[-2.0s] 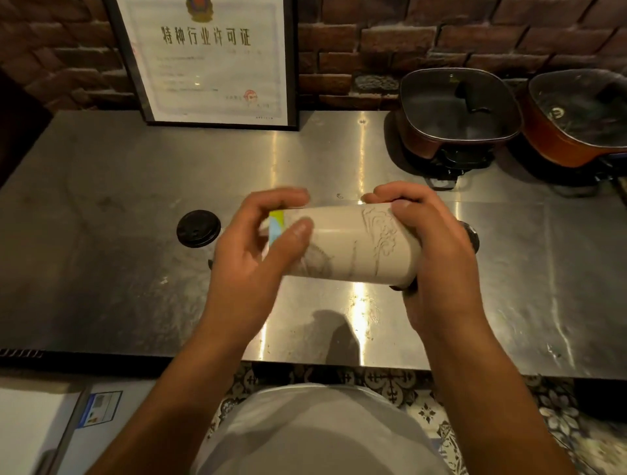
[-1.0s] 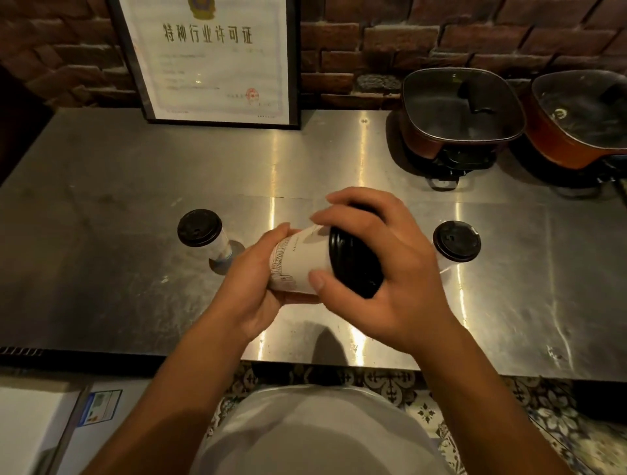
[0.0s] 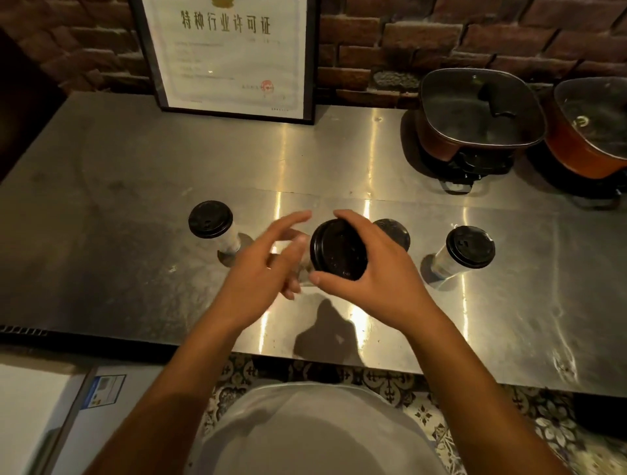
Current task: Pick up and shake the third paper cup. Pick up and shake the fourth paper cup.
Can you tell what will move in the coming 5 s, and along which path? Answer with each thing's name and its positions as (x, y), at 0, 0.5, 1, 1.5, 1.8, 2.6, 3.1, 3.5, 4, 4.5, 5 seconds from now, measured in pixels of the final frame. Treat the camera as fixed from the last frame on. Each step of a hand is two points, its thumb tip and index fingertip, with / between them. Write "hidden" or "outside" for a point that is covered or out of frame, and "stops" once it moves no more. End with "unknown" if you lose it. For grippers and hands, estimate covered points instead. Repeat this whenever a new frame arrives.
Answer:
white paper cup with black lid: (331, 254) (306, 265) (307, 239) stops
white paper cup with black lid: (218, 228) (218, 228) (218, 228) (218, 228) (218, 228) (218, 228) (215, 227) (228, 249) (232, 275) (232, 277) (236, 261)
left hand: (302, 237)/(307, 212) (284, 256)/(290, 232) (295, 228)/(298, 209) (295, 232)/(299, 211) (299, 232)/(291, 208) (170, 231)/(174, 213) (186, 210)/(185, 191) (201, 239)/(204, 221) (211, 269)/(215, 249) (210, 271)/(215, 251) (199, 253)/(211, 240)
right hand: (312, 275)/(335, 210) (317, 267)/(318, 229) (318, 231)/(320, 209) (316, 234)/(321, 215) (317, 232)/(325, 213) (267, 203)/(278, 175) (220, 217)/(228, 198) (230, 242)/(236, 222) (232, 245)/(233, 249) (233, 245)/(236, 261) (222, 225)/(237, 230)

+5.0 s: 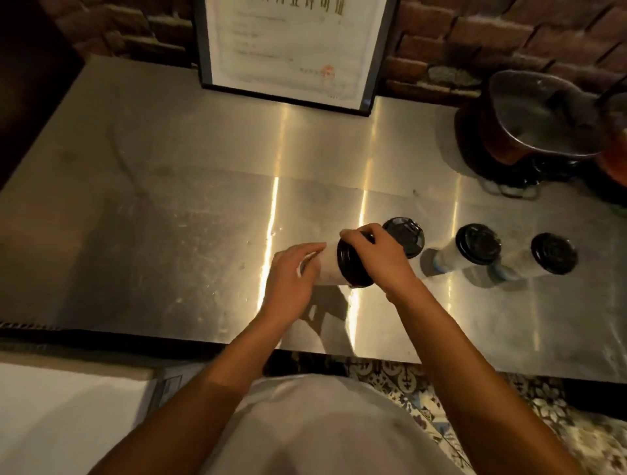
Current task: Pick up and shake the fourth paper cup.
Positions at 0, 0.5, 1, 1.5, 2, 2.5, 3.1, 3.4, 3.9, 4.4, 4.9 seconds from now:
white paper cup with black lid: (339, 263) (469, 236) (550, 279) (511, 271) (521, 283) (500, 297) (473, 309) (475, 302) (472, 307) (454, 312) (464, 301)
left hand: (311, 256)/(322, 242) (489, 219)/(466, 192) (625, 316)/(621, 280) (517, 247)/(526, 250) (550, 305)/(545, 259) (494, 292)/(481, 268) (464, 302)/(450, 277) (474, 286)/(476, 273) (483, 322)/(500, 286) (459, 318)/(463, 288) (466, 312)/(453, 270)
right hand: (342, 228)/(348, 233) (535, 220)/(523, 185) (623, 242)/(553, 235) (597, 252)/(560, 233) (594, 251)/(540, 248) (595, 297)/(564, 258) (562, 300)/(528, 266) (551, 275)/(519, 268) (520, 276)/(493, 278) (513, 285)/(479, 274) (535, 288)/(509, 265)

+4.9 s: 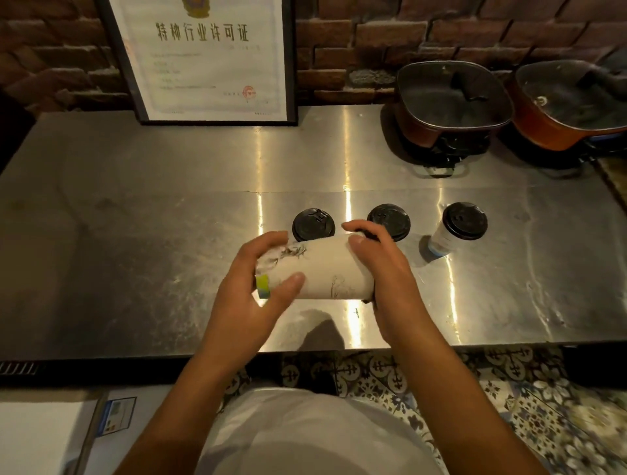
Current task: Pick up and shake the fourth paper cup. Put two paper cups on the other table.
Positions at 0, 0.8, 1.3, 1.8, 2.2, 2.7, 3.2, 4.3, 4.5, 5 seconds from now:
white paper cup with black lid: (313, 230) (313, 230) (313, 230) (313, 230) (313, 230) (313, 230) (313, 230) (305, 231) (309, 229) (275, 236)
white paper cup with black lid: (318, 268) (307, 281) (307, 278) (294, 291) (257, 273) (207, 229) (215, 241) (225, 237) (228, 238) (220, 287)
left hand: (292, 272)/(285, 237) (263, 241)/(285, 267) (269, 253)/(287, 256) (264, 269)/(273, 250) (215, 267)/(234, 269) (189, 223)/(191, 205) (196, 236)/(199, 218) (241, 247)/(235, 217) (243, 244)/(232, 213) (235, 274)/(187, 251)
right hand: (354, 241)/(341, 225) (323, 284)/(328, 241) (334, 250)/(326, 234) (319, 250)/(309, 246) (283, 267)/(283, 222) (200, 237)/(221, 195) (227, 235)/(229, 218) (292, 238)/(299, 208) (300, 234)/(299, 206) (271, 240)/(252, 199)

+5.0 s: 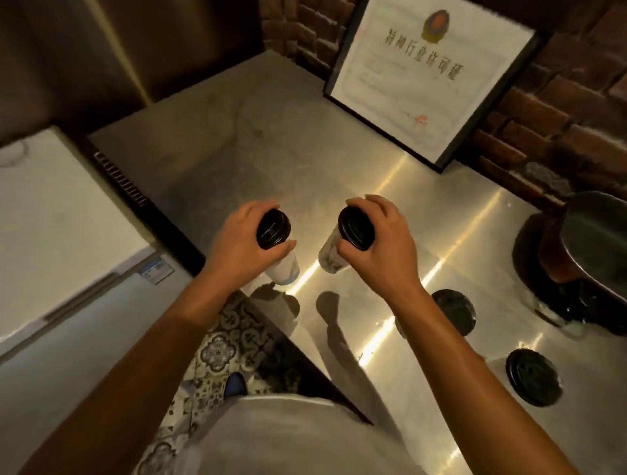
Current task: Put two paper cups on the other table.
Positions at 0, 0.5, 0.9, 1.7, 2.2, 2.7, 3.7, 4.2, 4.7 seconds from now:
white paper cup with black lid: (345, 241) (92, 393) outside hidden hidden hidden hidden hidden hidden
white paper cup with black lid: (277, 245) outside hidden hidden hidden hidden hidden hidden hidden
left hand: (295, 244)/(278, 202) (1, 459)/outside unknown
right hand: (339, 242)/(350, 201) (75, 404)/(53, 338) outside unknown

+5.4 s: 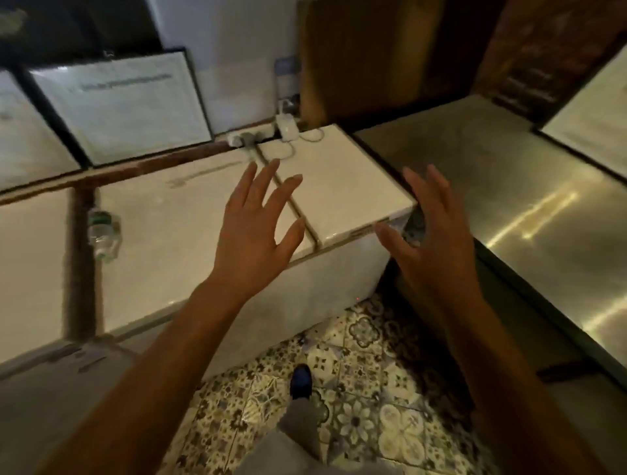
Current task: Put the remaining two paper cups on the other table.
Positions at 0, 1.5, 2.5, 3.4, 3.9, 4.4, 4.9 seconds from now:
white paper cup with black lid: hidden outside outside outside (521, 273) (172, 428) outside
white paper cup with black lid: hidden outside outside outside (584, 266) (284, 339) outside
left hand: (303, 218)/(295, 178) outside outside outside (557, 266)/(511, 229) (196, 419)/(107, 385) outside
right hand: (376, 225)/(406, 170) outside outside outside (589, 267)/(570, 219) (279, 362)/(244, 310) outside

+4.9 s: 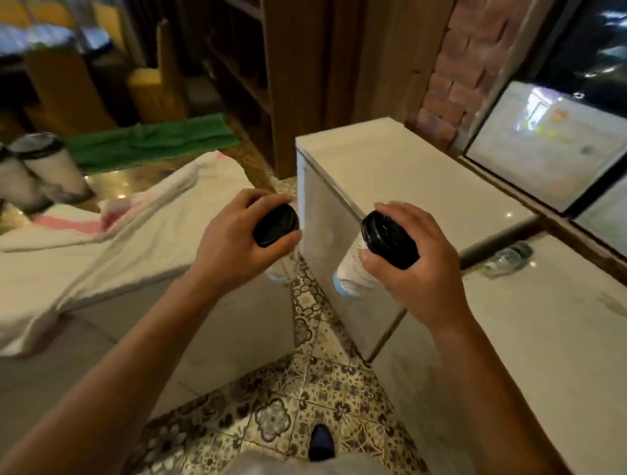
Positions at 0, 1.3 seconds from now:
white paper cup with black lid: (277, 240) (122, 137)
white paper cup with black lid: (374, 255) (161, 134)
left hand: (299, 232)/(287, 195) (125, 120)/(106, 103)
right hand: (367, 252)/(376, 207) (140, 124)/(141, 100)

